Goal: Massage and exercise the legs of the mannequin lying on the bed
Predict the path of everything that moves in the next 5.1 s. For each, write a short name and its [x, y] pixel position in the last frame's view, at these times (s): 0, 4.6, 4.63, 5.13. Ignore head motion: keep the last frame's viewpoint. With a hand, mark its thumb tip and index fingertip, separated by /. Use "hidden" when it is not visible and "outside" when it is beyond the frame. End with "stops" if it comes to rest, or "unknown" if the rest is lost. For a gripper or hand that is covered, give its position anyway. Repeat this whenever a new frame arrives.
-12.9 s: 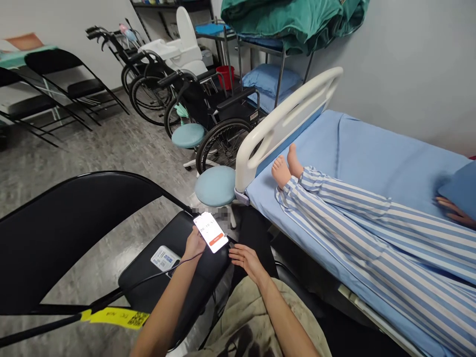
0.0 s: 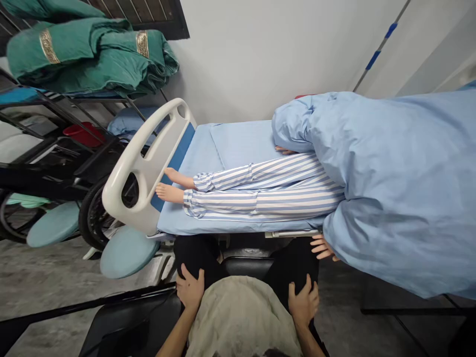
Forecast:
mannequin's left leg in striped pajamas: [251, 203] [251, 200] [250, 201] [243, 198]
left hand: [198, 269]/[180, 267] [206, 195]/[206, 199] [205, 195]/[206, 199] [196, 186]/[199, 190]
right hand: [295, 282]/[308, 275] [221, 200]/[220, 201] [218, 200]/[218, 201] [186, 171]/[190, 177]

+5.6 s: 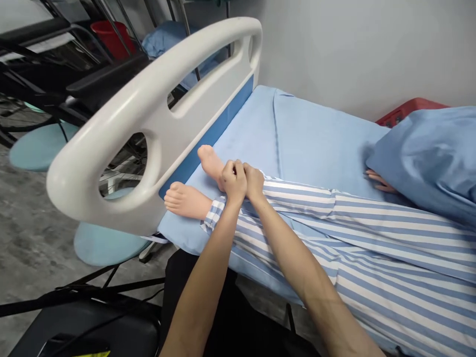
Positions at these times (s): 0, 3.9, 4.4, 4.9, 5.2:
mannequin's right leg in striped pajamas: [327, 204] [336, 192] [325, 200] [458, 191] outside
left hand: [239, 161]/[240, 173] [258, 148]/[248, 155] [250, 168]/[242, 174] outside unknown
right hand: [239, 169]/[240, 174] [258, 162]/[262, 152] [251, 182]/[254, 170] [391, 71]/[379, 64] unknown

